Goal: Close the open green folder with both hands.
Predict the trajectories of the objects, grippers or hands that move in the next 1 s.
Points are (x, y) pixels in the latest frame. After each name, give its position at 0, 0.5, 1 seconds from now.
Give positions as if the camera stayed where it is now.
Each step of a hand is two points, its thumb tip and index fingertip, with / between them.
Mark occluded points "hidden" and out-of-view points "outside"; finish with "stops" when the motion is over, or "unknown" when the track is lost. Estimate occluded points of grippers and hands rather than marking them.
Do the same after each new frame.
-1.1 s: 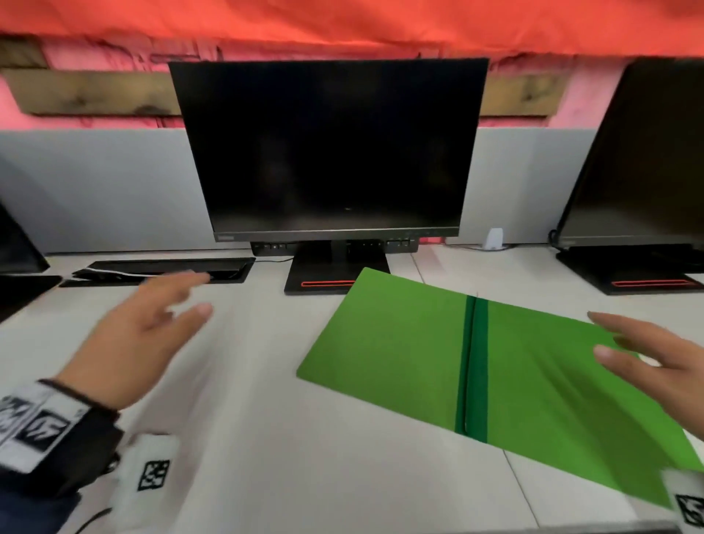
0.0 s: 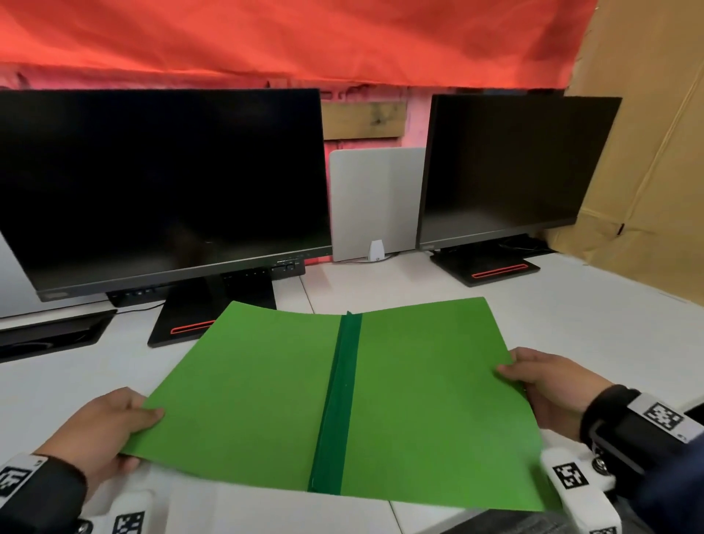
green folder: (347, 402) (407, 381) (395, 366)
left hand: (155, 424)/(149, 425) (358, 444)/(363, 395) (349, 458)/(349, 401)
right hand: (500, 376)/(495, 376) (504, 337)/(473, 356) (463, 385)/(447, 351)

